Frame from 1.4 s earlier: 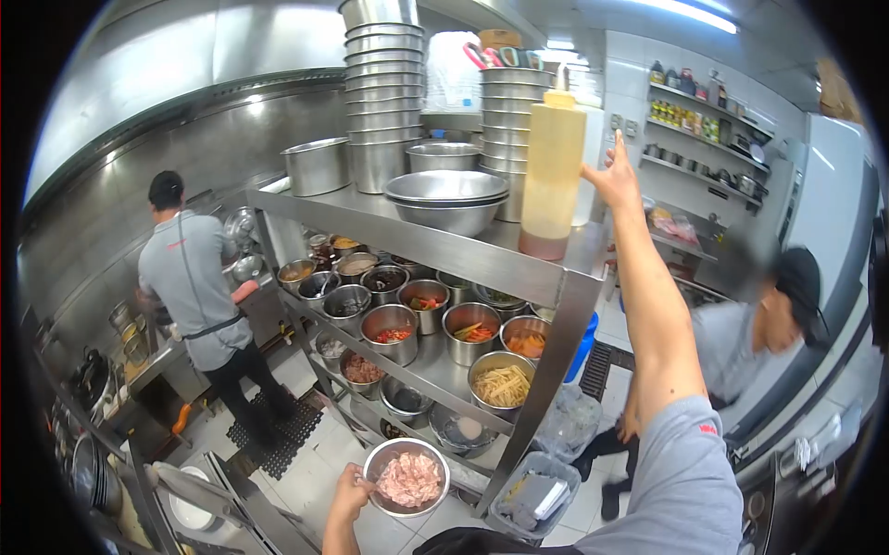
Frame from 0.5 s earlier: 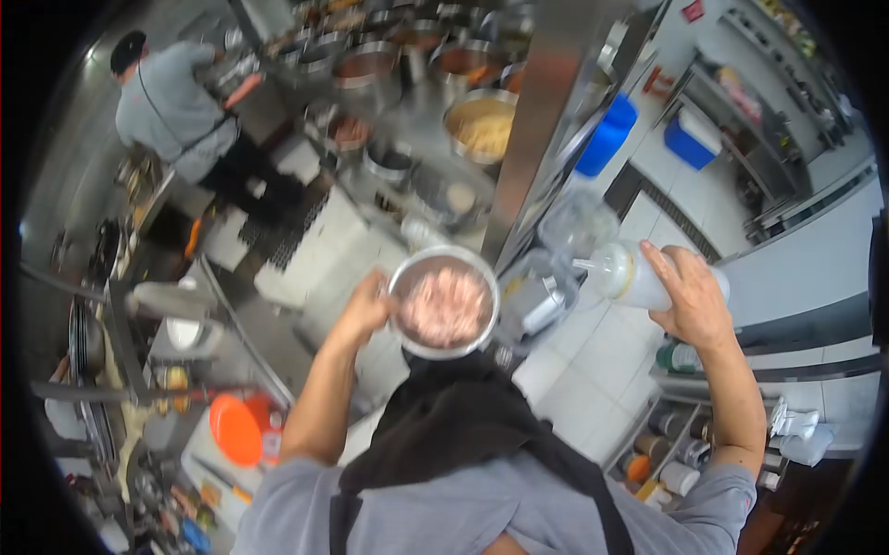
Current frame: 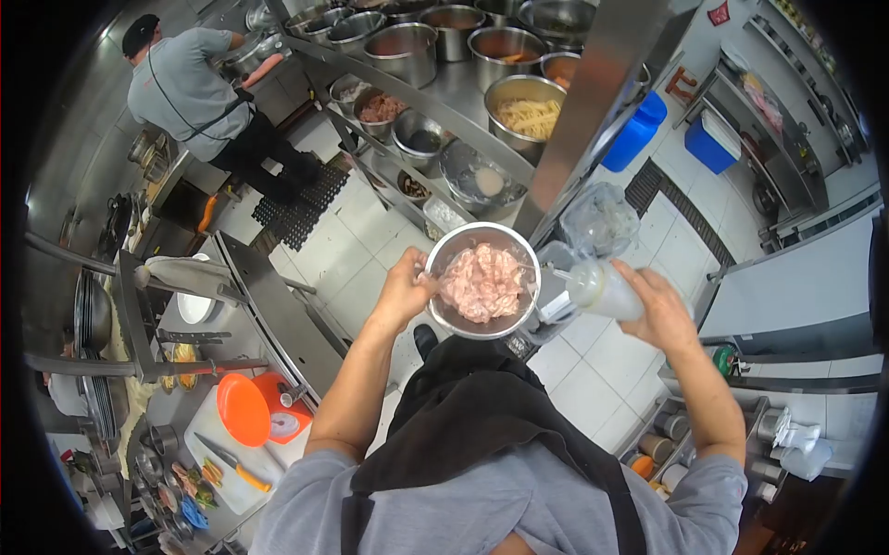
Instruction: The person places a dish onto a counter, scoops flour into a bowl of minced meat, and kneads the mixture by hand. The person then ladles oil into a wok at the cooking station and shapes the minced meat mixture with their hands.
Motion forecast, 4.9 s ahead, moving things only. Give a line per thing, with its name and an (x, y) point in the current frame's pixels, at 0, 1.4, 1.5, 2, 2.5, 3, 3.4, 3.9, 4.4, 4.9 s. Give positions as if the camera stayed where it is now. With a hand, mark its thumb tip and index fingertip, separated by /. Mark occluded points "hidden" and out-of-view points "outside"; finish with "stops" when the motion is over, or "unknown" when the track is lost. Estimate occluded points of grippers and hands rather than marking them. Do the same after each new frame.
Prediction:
steel bowl of minced meat: (482, 280) (426, 261) (438, 250) (473, 204) (495, 206) (496, 207) (502, 209) (503, 214) (511, 216) (488, 207)
left hand: (432, 281)/(428, 266) (395, 265)/(391, 257) (411, 255)/(408, 247) (489, 218)/(490, 210) (461, 207)/(467, 198) (465, 206)/(465, 205) (481, 215)/(477, 205) (486, 220)/(492, 209) (478, 211)/(479, 212) (504, 205)/(506, 191)
right hand: (628, 322)/(617, 263) (443, 280)/(446, 282) (452, 266)/(453, 269) (485, 219)/(490, 220) (505, 219)/(516, 214) (509, 221)/(521, 217) (512, 223)/(525, 218) (511, 223)/(525, 222) (520, 229)/(531, 223) (493, 224)/(494, 222)

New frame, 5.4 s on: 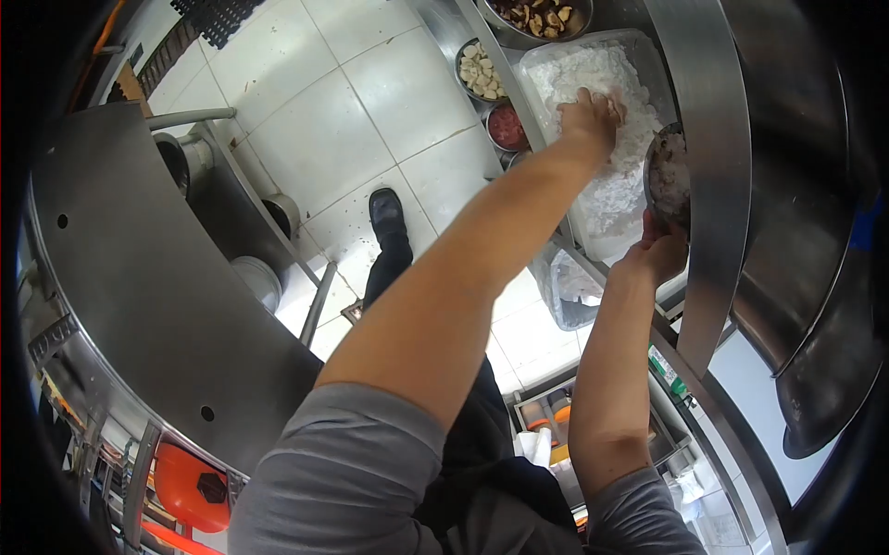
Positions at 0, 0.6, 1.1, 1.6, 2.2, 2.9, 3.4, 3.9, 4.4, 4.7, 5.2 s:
steel bowl of minced meat: (670, 175) (660, 167) (676, 184) (677, 192) (668, 189) (407, 323) (144, 320) hidden hidden hidden hidden
left hand: (602, 159)/(606, 116) (683, 178)/(693, 160) (592, 131)/(588, 122) (633, 189)/(628, 184) (611, 134)/(610, 131) (378, 436)/(362, 394) unknown
right hand: (675, 226)/(676, 215) (652, 209)/(653, 202) (692, 220)/(690, 211) (704, 229)/(697, 216) (678, 229)/(677, 218) (491, 352)/(479, 344) (243, 343)/(235, 350) unknown

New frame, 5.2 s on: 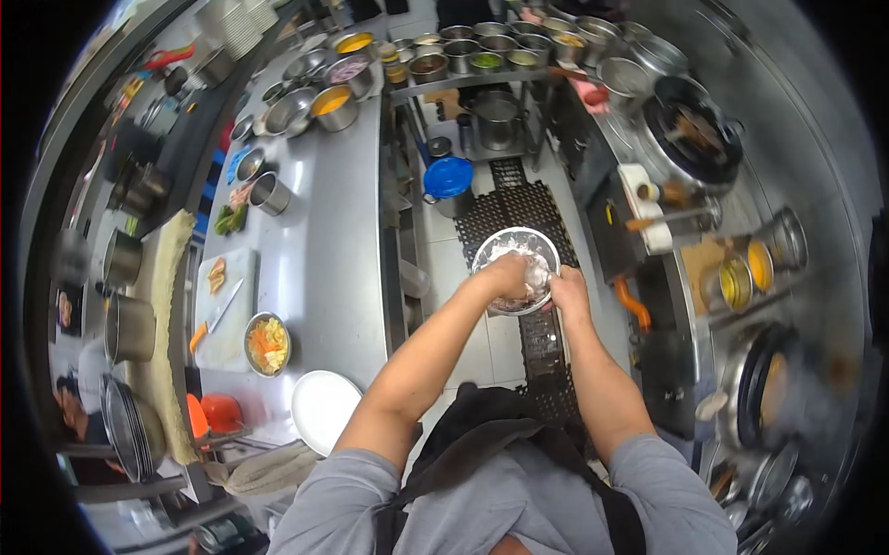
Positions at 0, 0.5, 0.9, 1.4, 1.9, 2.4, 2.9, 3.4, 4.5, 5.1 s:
steel bowl of minced meat: (517, 271) (477, 145) (446, 106) (343, 143) (335, 160) (337, 153) (338, 139) (338, 146) (309, 103) (294, 118)
left hand: (522, 292)/(523, 257) (499, 161)/(491, 138) (447, 98)/(437, 90) (349, 127)/(344, 123) (346, 154)/(331, 147) (327, 142)/(316, 143) (336, 134)/(329, 125) (344, 138)/(337, 131) (313, 114)/(308, 116) (298, 109)/(283, 106)
right hand: (552, 275)/(550, 279) (508, 139)/(506, 146) (465, 92)/(468, 99) (358, 124)/(361, 132) (348, 141)/(352, 145) (348, 136)/(352, 139) (351, 123)/(354, 128) (353, 130)/(357, 133) (324, 90)/(327, 92) (309, 99)/(310, 105)

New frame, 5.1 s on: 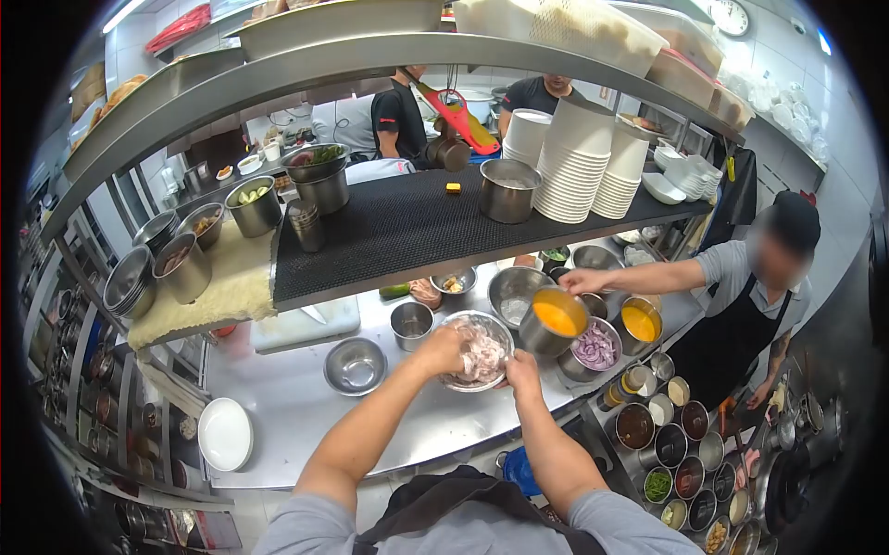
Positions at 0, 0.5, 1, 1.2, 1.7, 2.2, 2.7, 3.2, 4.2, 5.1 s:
steel bowl of minced meat: (474, 351) (461, 354) (470, 388) (468, 392) (473, 398) (479, 383) (470, 356) (478, 374) (471, 394) (466, 385)
left hand: (471, 363)/(478, 335) (467, 344)/(464, 328) (467, 402)/(483, 387) (469, 400)/(487, 374) (488, 382)/(486, 371) (489, 399)/(493, 389) (480, 359)/(476, 348) (482, 377)/(479, 362) (483, 384)/(474, 371) (472, 396)/(462, 373)
right hand: (504, 358)/(500, 361) (494, 351)/(495, 356) (498, 395)/(503, 394) (501, 392)/(507, 397) (503, 393)/(509, 397) (509, 386)/(510, 393) (497, 363)/(503, 368) (504, 378)/(505, 384) (496, 394)/(501, 399) (491, 384)/(493, 393)

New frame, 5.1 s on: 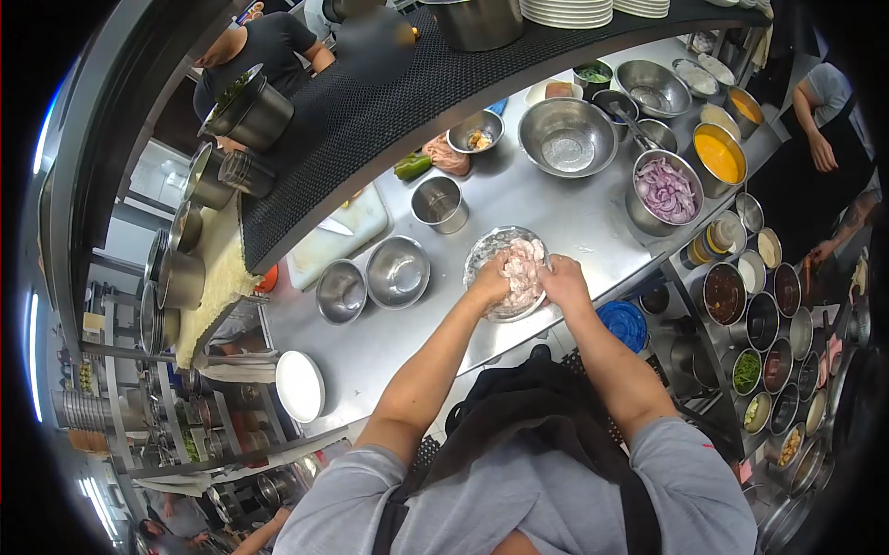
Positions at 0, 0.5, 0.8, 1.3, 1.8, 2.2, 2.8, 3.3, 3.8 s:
steel bowl of minced meat: (508, 273) (523, 272) (526, 275) (526, 263) (536, 263) (533, 262) (536, 262) (549, 270) (548, 274)
left hand: (523, 280)/(508, 250) (523, 282)/(529, 253) (526, 286)/(538, 252) (542, 264)/(544, 244) (538, 262)/(522, 229) (539, 273)/(537, 262) (555, 267)/(551, 242) (554, 260)/(541, 241) (551, 290)/(553, 273)
right hand: (540, 267)/(545, 276) (552, 267)/(556, 271) (560, 266)/(565, 268) (558, 259)/(563, 263) (568, 258)/(574, 260) (567, 258)/(573, 264) (570, 263)/(574, 267) (581, 267)/(587, 270) (579, 269)/(584, 271)

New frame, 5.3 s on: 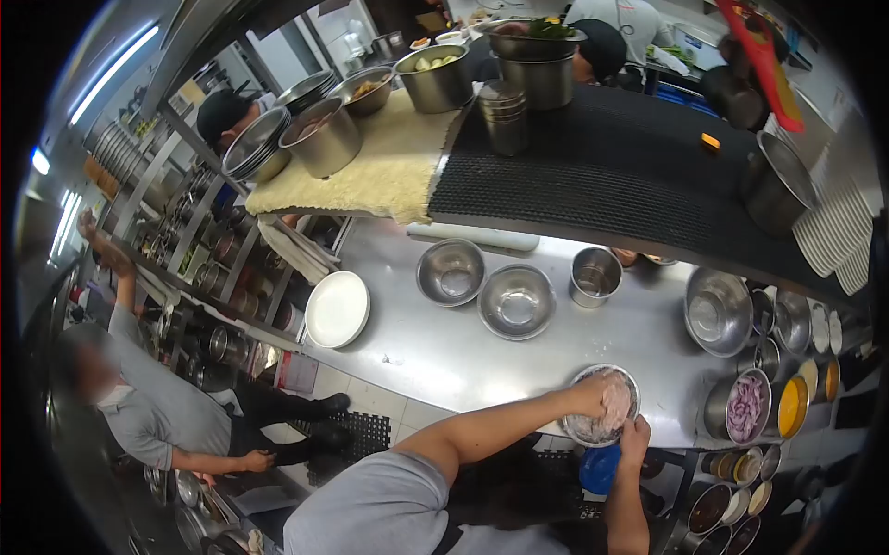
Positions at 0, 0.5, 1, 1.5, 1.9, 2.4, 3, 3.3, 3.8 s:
left hand: (603, 410)/(621, 380) (593, 418)/(616, 379) (605, 412)/(613, 391) (608, 411)/(614, 395) (609, 403)/(615, 391) (622, 401)/(620, 387) (610, 424)/(635, 395) (617, 422)/(631, 396) (622, 410)/(632, 395)

